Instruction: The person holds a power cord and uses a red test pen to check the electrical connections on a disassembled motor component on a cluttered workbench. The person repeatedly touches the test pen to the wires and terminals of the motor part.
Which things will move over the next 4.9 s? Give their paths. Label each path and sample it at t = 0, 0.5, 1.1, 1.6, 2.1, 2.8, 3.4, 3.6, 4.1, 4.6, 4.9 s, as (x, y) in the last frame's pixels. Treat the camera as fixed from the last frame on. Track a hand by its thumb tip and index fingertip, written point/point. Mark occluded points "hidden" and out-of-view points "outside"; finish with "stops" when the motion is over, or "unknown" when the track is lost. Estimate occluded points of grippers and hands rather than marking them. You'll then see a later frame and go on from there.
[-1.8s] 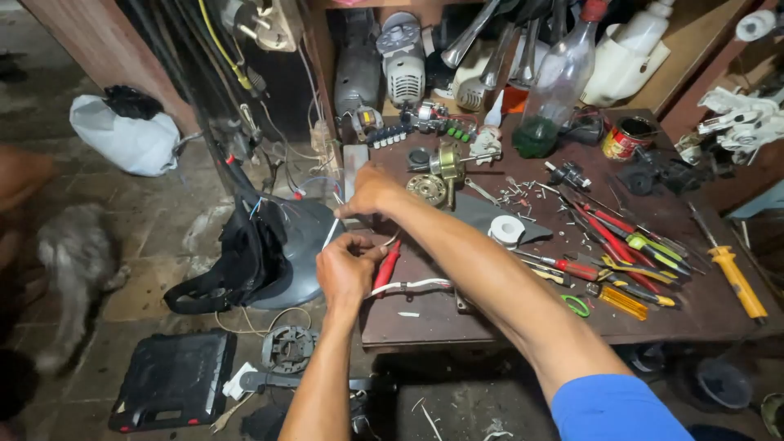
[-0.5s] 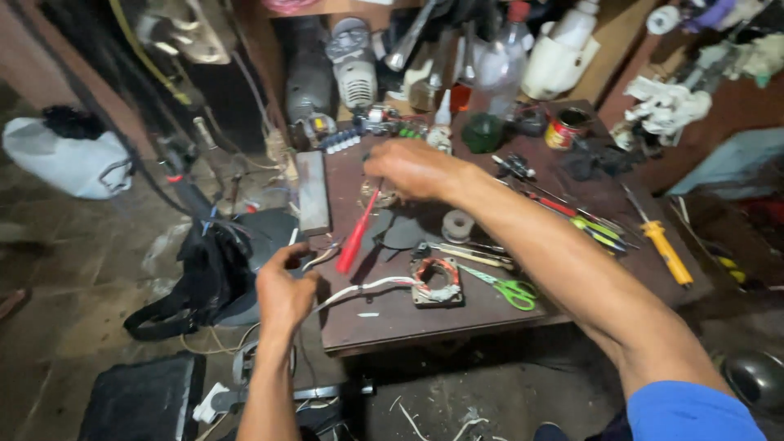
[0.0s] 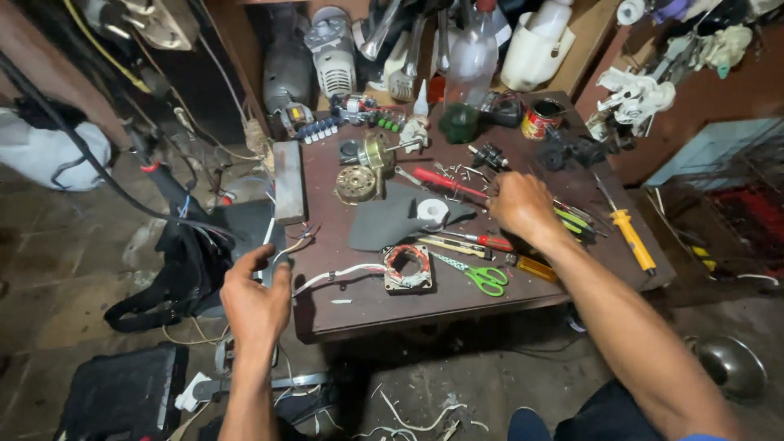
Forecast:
white power cord with plug: (268, 255) (262, 254) (284, 296) (284, 296) (284, 296) (284, 296) (284, 296) (284, 296) (284, 296) outside (370, 439)
grey sandpaper sheet: (390, 218) (390, 218) (390, 218) (390, 218) (364, 225) (366, 220) (413, 199) (415, 201) (406, 193) (386, 202) (386, 202)
left hand: (283, 268)/(270, 247) (261, 266)/(248, 252) (225, 267)/(201, 262) (417, 241)/(413, 238) (425, 218)/(420, 208) (435, 232)/(428, 224) (442, 221)/(396, 221) (405, 212)/(404, 213) (419, 162)/(408, 156) (348, 233)/(342, 235) (277, 237)/(270, 242)
right hand: (488, 204)/(488, 198) (480, 207)/(483, 202) (459, 413)/(458, 405) (453, 424)/(450, 420) (440, 423)/(443, 419) (440, 415)/(447, 409) (431, 419)/(444, 414) (432, 418)/(443, 412) (444, 421)/(444, 423) (458, 420)/(468, 426) (449, 407)/(450, 423)

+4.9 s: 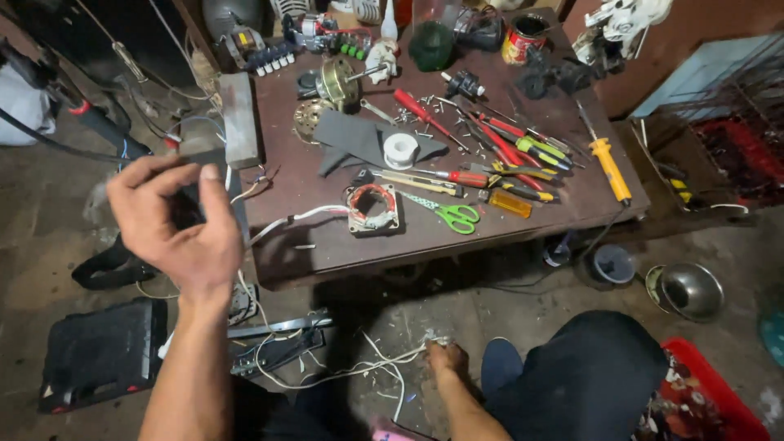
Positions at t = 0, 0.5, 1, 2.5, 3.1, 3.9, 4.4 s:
white power cord with plug: (337, 374) (315, 406) (243, 364) (131, 205) (196, 182) (115, 247) (113, 248)
left hand: (206, 166)/(198, 173) (161, 160)/(151, 161) (115, 86)/(133, 88) outside outside outside outside
right hand: (428, 341)/(429, 355) (342, 340)/(354, 333) (273, 322)/(284, 312) (5, 16)/(35, 20) outside outside outside

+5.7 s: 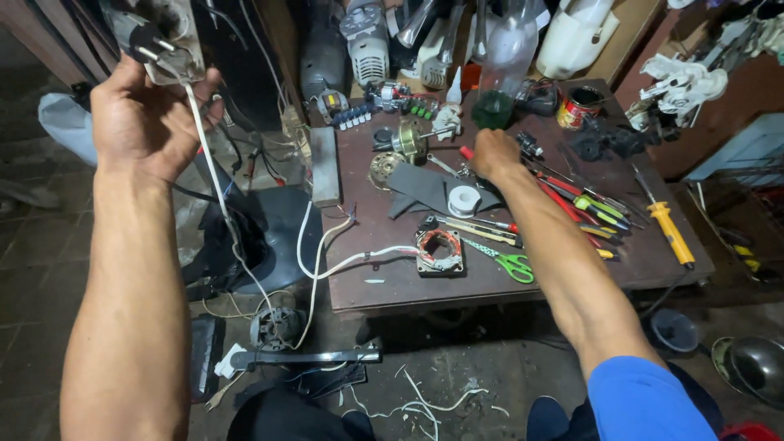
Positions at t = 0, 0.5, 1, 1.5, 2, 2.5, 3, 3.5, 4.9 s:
red test pen: (475, 159) (544, 119) (479, 180) (450, 203) (444, 209) (451, 208) (448, 209) (449, 208) (456, 205)
white power strip: (162, 31) (164, 40) (169, 35) (170, 33) (173, 35) (177, 35) (182, 29) (184, 32) (196, 33)
left hand: (142, 59)/(162, 60) (141, 51)/(165, 54) (146, 50)/(178, 53) (147, 50)/(173, 57) (144, 47)/(180, 53) (145, 47)/(181, 55) (152, 46)/(189, 54) (150, 43)/(192, 51) (156, 40)/(193, 54)
right hand: (467, 157)/(478, 165) (539, 123)/(565, 78) (482, 180)/(493, 136) (449, 209)/(458, 157) (444, 215)/(451, 166) (448, 213)/(462, 159) (448, 215)/(456, 162) (450, 215)/(456, 165) (457, 211)/(464, 166)

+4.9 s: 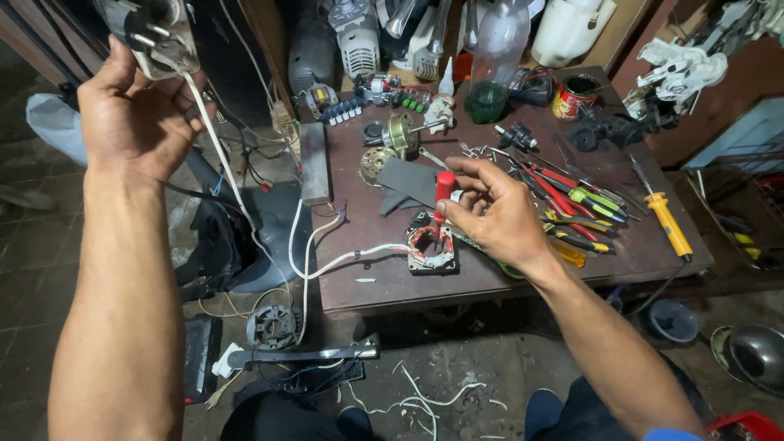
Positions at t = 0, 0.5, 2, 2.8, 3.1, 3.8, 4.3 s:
right hand: (443, 209)/(450, 163) (446, 206)/(451, 166) (433, 213)/(436, 178) (449, 208)/(452, 171) (440, 219)/(443, 178) (440, 219)/(440, 180) (443, 209)/(446, 175)

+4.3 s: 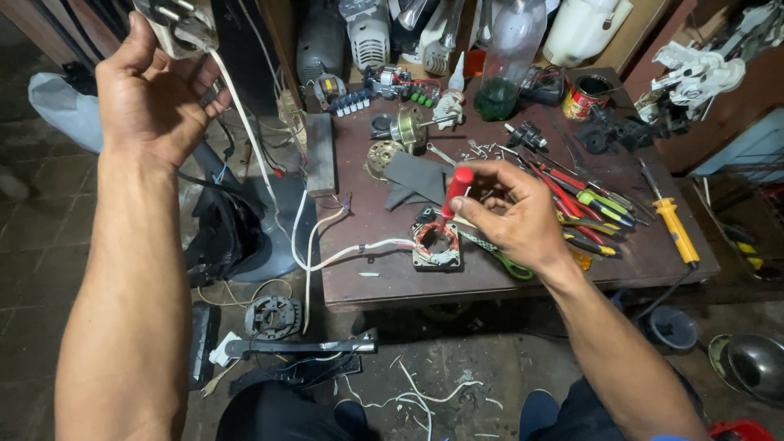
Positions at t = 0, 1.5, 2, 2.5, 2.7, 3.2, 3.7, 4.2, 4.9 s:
red test pen: (454, 197) (436, 227) (438, 224) (440, 220) stops
left hand: (138, 19)/(178, 39) (142, 20)/(184, 37) (143, 19)/(180, 42) (142, 18)/(178, 44) (145, 20)/(180, 43) (143, 18)/(187, 35) (144, 20)/(185, 35) (145, 31)/(162, 70) (138, 26)/(164, 38)
right hand: (454, 205)/(458, 171) (438, 239)/(438, 207) (441, 235)/(441, 206) (442, 230)/(445, 204) (445, 229)/(447, 201) (442, 231)/(446, 203) (444, 225)/(450, 195) stops

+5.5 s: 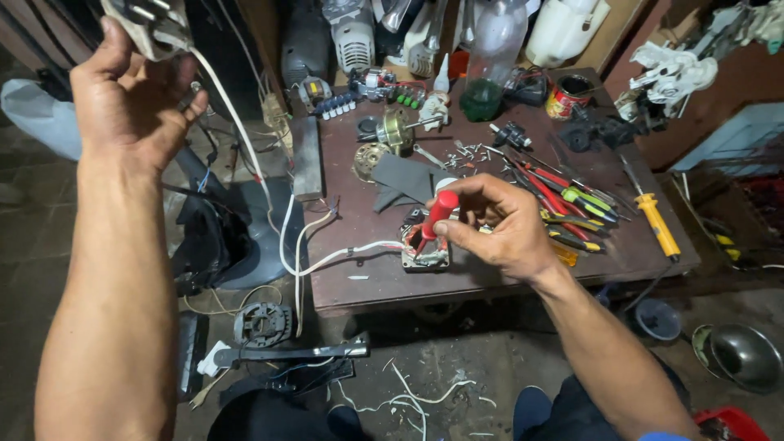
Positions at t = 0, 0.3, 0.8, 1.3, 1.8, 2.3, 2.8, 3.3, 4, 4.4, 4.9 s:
red test pen: (435, 219) (485, 204) (457, 199) (445, 201) (446, 201) (449, 203) stops
white power cord with plug: (274, 229) (274, 229) (274, 229) (274, 229) (274, 229) (274, 229) (286, 241) (289, 239) stops
white power strip: (152, 22) (157, 15) (189, 1) hidden hidden hidden hidden hidden hidden hidden hidden
left hand: (111, 21)/(146, 43) (120, 19)/(158, 39) (174, 101)/(156, 95) (221, 197)/(213, 192) (226, 197)/(218, 196) (221, 220)/(222, 217) (289, 255)/(290, 245) (295, 252)/(293, 244) stops
right hand: (439, 228)/(444, 198) (489, 211)/(500, 174) (456, 208)/(465, 183) (445, 211)/(453, 186) (440, 209)/(453, 175) (451, 207)/(463, 170) (457, 208)/(471, 167) (456, 207)/(471, 165) (453, 210)/(467, 174) (453, 209)/(466, 174) (454, 214)/(465, 182)

